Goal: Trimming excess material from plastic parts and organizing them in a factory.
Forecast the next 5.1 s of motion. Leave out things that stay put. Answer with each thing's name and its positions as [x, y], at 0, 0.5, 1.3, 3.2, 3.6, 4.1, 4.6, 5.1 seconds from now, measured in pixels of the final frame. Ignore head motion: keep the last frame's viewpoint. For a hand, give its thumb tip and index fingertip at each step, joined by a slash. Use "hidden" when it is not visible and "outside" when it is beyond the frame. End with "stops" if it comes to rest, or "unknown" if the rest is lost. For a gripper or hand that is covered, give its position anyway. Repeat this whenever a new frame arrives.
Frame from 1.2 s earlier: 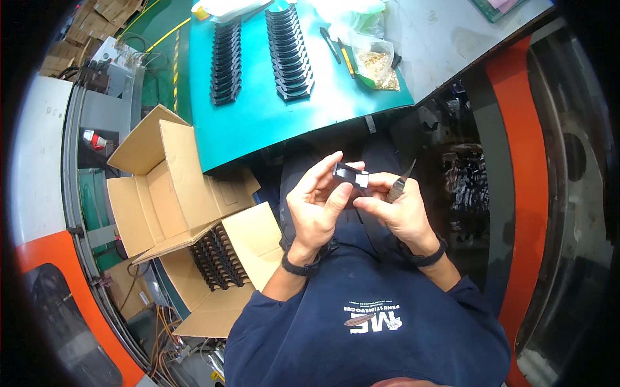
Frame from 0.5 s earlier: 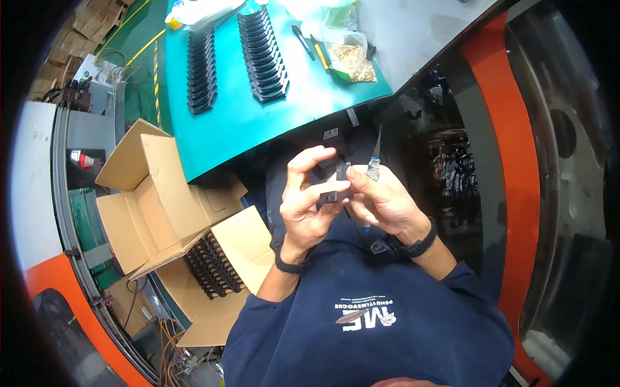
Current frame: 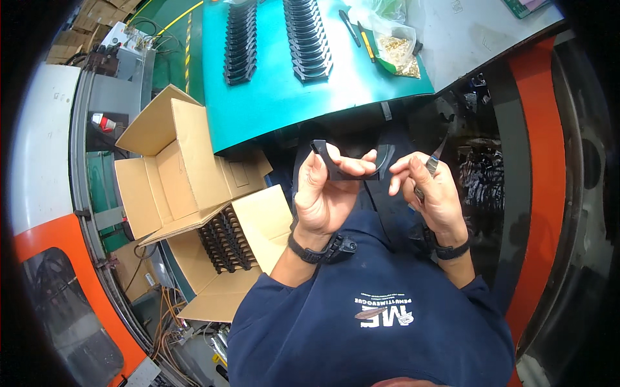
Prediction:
black curved plastic part: [351, 174] [368, 192] [369, 184] [348, 167] [348, 164] [288, 121] [262, 103] [231, 85]
trimming knife with taped handle: [431, 166] [433, 174] [437, 171] [377, 173] [383, 167] [425, 151] [408, 158] [391, 165]
left hand: [304, 162]/[332, 160] [321, 192]/[342, 178] [325, 185]/[349, 176] [349, 173]/[351, 176] [352, 168]/[356, 176] [304, 130]/[306, 134] [262, 110]/[260, 105] [240, 89]/[231, 76]
right hand: [414, 156]/[394, 171] [401, 183]/[387, 167] [414, 174]/[389, 163] [373, 178]/[384, 154] [375, 172]/[390, 150] [427, 156]/[426, 152] [402, 164]/[402, 160] [397, 168]/[398, 164]

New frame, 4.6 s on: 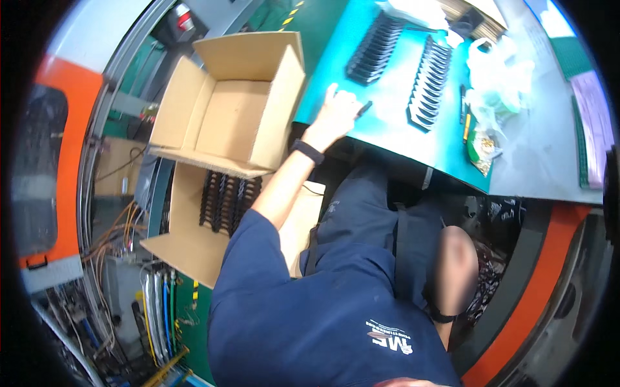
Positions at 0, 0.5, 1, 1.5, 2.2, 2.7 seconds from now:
black curved plastic part: [359, 110] [345, 75] [352, 87] [355, 87] hidden hidden
trimming knife with taped handle: [454, 233] [440, 231] [437, 230] [431, 229] [428, 234] [426, 230]
nested stack of black plastic parts: [366, 67] [366, 67] [366, 67] [366, 67] [371, 75] [383, 95]
left hand: [355, 116]/[356, 109] [349, 84]/[352, 69] [344, 85]/[358, 68] [346, 88]/[358, 69] [348, 89]/[382, 62] [371, 119]/[386, 77]
right hand: [449, 235]/[449, 232] [445, 236]/[445, 233] [439, 232]/[441, 229] [433, 231]/[436, 228] [430, 236]/[432, 234] [430, 231]/[431, 230]

